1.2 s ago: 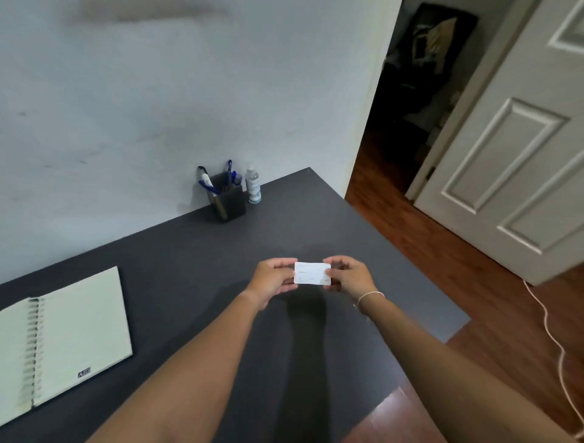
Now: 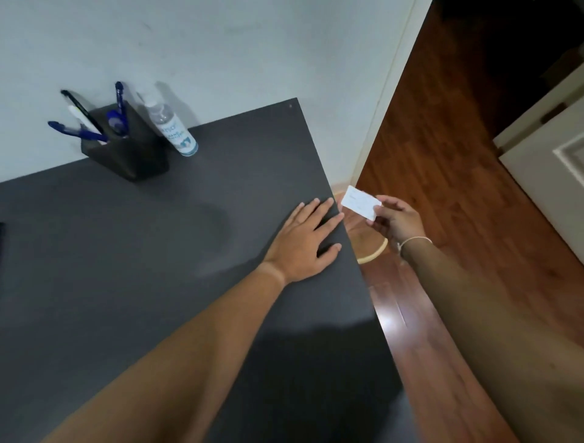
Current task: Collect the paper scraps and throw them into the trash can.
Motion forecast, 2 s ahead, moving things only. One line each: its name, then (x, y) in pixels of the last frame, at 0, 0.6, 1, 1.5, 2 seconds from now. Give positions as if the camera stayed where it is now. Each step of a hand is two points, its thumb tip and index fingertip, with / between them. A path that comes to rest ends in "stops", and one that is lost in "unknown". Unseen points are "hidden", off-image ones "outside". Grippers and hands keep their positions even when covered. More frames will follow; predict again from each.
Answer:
right hand: (372, 211)/(372, 202) (374, 219)/(373, 209) (369, 215)/(369, 208) (370, 220)/(376, 213) (370, 210)/(373, 206)

